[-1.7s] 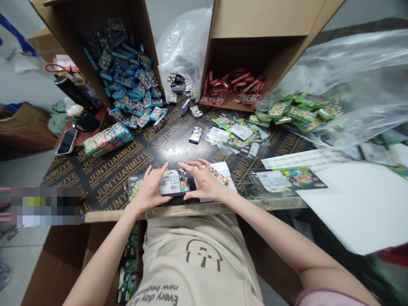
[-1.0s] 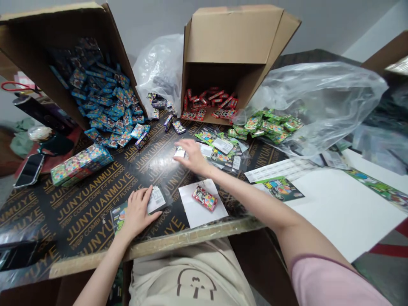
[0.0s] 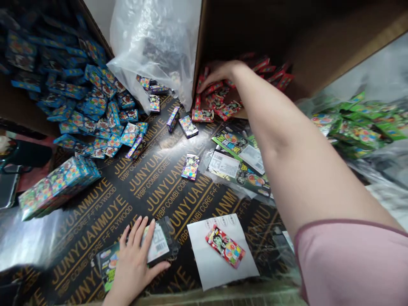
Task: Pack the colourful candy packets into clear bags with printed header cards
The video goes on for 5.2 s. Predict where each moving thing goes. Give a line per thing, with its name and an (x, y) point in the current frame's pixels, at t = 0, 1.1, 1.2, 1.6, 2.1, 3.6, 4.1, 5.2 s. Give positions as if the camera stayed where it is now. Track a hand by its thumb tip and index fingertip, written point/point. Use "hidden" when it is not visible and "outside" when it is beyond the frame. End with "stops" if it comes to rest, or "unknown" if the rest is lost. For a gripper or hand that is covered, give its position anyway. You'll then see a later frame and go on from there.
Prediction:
clear bag with printed card: (136, 254) outside outside (127, 265) (127, 305) (132, 278) outside (130, 274)
red candy packet: hidden outside outside (171, 292) outside hidden hidden hidden
green candy packet: hidden hidden hidden hidden hidden (297, 181) outside (174, 273)
left hand: (164, 258)/(154, 221) outside/(165, 294) outside (157, 263)/(147, 227) (152, 302)/(137, 271) (162, 274)/(155, 244) outside/(156, 295) (144, 284)/(136, 240)
right hand: (197, 94)/(200, 79) outside/(138, 300) outside (180, 305)/(172, 278) outside/(161, 287) (321, 188)/(304, 192) outside (179, 283)/(167, 260)

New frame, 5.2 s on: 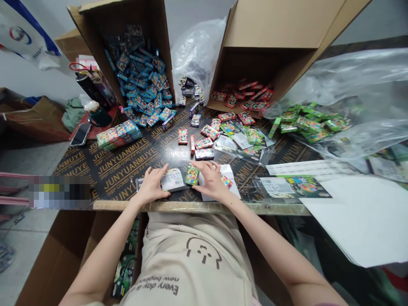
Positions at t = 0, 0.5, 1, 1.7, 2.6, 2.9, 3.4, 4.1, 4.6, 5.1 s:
clear bag with printed card: (162, 183) (174, 171) (180, 178) (185, 181) (185, 181) (187, 182) (182, 182) (174, 184) (162, 177) (150, 182)
green candy packet: (193, 175) (176, 152) (180, 159) hidden hidden hidden hidden hidden hidden hidden
left hand: (168, 192)/(168, 164) (173, 165)/(168, 151) (167, 158)/(168, 157) (175, 164)/(173, 161) (174, 166)/(190, 164) (183, 169)/(190, 166) (182, 170)/(188, 169) (178, 170)/(176, 172) (147, 166)/(148, 159) (166, 196)/(176, 177)
right hand: (193, 185)/(191, 163) (188, 154)/(193, 138) (191, 153)/(194, 142) (188, 161)/(186, 160) (228, 161)/(228, 161) (227, 166)/(226, 167) (226, 152)/(227, 154) (174, 165)/(182, 167) (180, 180)/(180, 161) (221, 165)/(221, 166)

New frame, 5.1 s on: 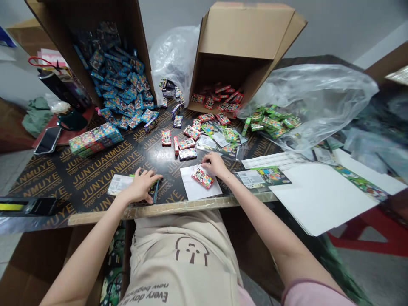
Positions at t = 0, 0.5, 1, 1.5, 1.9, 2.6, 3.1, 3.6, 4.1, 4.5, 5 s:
clear bag with printed card: (134, 187) (153, 176) (163, 184) (157, 184) (160, 180) (121, 150) (99, 133) (93, 132) stops
clear bag with printed card: hidden hidden hidden hidden (210, 143) (210, 143) (215, 146) (198, 132) (170, 194) (164, 197) (162, 175)
left hand: (152, 199)/(162, 179) (148, 160)/(150, 155) (158, 167)/(160, 167) (160, 169)/(155, 171) (159, 175)/(156, 169) unknown
right hand: (203, 164)/(203, 164) (207, 160)/(208, 162) (169, 152)/(176, 154) (152, 163)/(163, 164) (169, 150)/(170, 142) (201, 161)/(199, 158) (218, 142)/(220, 136) (217, 148)/(206, 143) (188, 176)/(184, 165) (173, 191)/(175, 183) (185, 158)/(183, 160)

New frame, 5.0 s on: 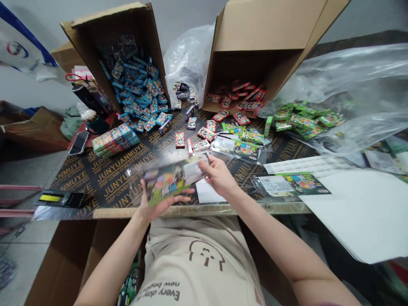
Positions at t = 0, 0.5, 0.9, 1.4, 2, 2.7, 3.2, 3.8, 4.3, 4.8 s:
clear bag with printed card: (173, 178) (145, 173) (181, 197) (177, 203) (170, 181) (181, 178) (177, 186) (180, 189) (175, 185) (147, 185)
left hand: (148, 181)/(185, 177) (150, 179)/(161, 165) (180, 214)/(186, 189) (178, 198)/(181, 186) (171, 177)/(168, 173) (180, 179)/(179, 171) (171, 177)/(173, 173) (174, 181)/(174, 182) (166, 183)/(171, 178) (130, 187)/(126, 184)
right hand: (197, 162)/(196, 164) (181, 186)/(179, 178) (180, 193)/(190, 185) (185, 179)/(185, 155) (179, 193)/(175, 183) (194, 154)/(182, 157) (189, 169)/(186, 165) (184, 177)/(185, 177) (188, 176)/(179, 174) (155, 129)/(163, 114)

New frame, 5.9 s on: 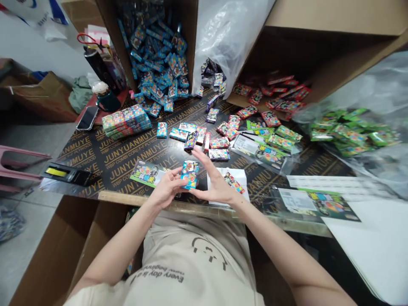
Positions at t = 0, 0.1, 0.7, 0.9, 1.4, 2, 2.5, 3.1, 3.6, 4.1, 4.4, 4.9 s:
clear bag with printed card: (153, 176) (153, 176) (158, 177) (160, 178) (162, 175) (160, 173) (166, 173) (164, 180) (164, 180) (164, 180) (164, 180) (166, 176)
blue candy packet: (190, 174) (189, 174) (191, 179) (191, 183) hidden hidden hidden hidden hidden hidden hidden hidden
purple candy packet: (191, 141) (191, 141) (191, 141) (191, 141) (191, 141) (191, 165) (183, 172) hidden hidden hidden hidden hidden
red candy packet: (207, 142) (207, 142) (207, 142) (207, 142) (207, 142) (207, 142) (207, 142) (193, 164) (194, 166) (184, 183) (190, 176) (202, 173)
left hand: (192, 181)/(192, 169) (192, 182)/(192, 168) (168, 190)/(174, 160) (170, 190)/(173, 158) (171, 185)/(169, 154) (172, 182)/(167, 150) (176, 183)/(171, 149) (188, 165)/(187, 164) (191, 173)/(185, 163) (192, 176)/(184, 159) (189, 172)/(194, 168) (178, 193)/(179, 160)
right hand: (189, 190)/(189, 155) (191, 189)/(191, 157) (191, 189)/(190, 169) (192, 194)/(189, 172) (188, 175)/(184, 159) (189, 176)/(188, 154) (189, 178)/(185, 159) (197, 182)/(201, 138) (189, 183)/(195, 151) (182, 197)/(177, 167) (191, 192)/(200, 151) (203, 182)/(201, 162)

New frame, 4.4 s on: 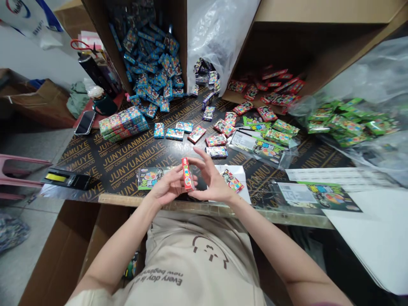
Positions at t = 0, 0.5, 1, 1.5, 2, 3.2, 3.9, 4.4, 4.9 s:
clear bag with printed card: (161, 179) (163, 176) (169, 174) (168, 178) (169, 181) (191, 173) (194, 179) (200, 182) (204, 184)
red candy packet: (187, 174) (200, 170) (194, 172) hidden hidden hidden hidden hidden hidden
green candy packet: (286, 128) (286, 128) (286, 128) (291, 129) (203, 176) (188, 151) (192, 161) (200, 164) (207, 168)
left hand: (185, 170)/(191, 166) (176, 192)/(176, 160) (176, 186)/(173, 154) (178, 187)/(179, 163) (202, 168)/(201, 174) (173, 160)/(182, 161) (185, 167)/(182, 157) (192, 167)/(189, 166) (197, 170)/(193, 172)
right hand: (187, 190)/(195, 148) (200, 180)/(197, 160) (194, 193)/(198, 158) (271, 141)/(274, 124) (194, 191)/(195, 159) (200, 144)/(195, 137) (202, 154)/(201, 153) (204, 164)/(203, 161) (215, 171)/(208, 171)

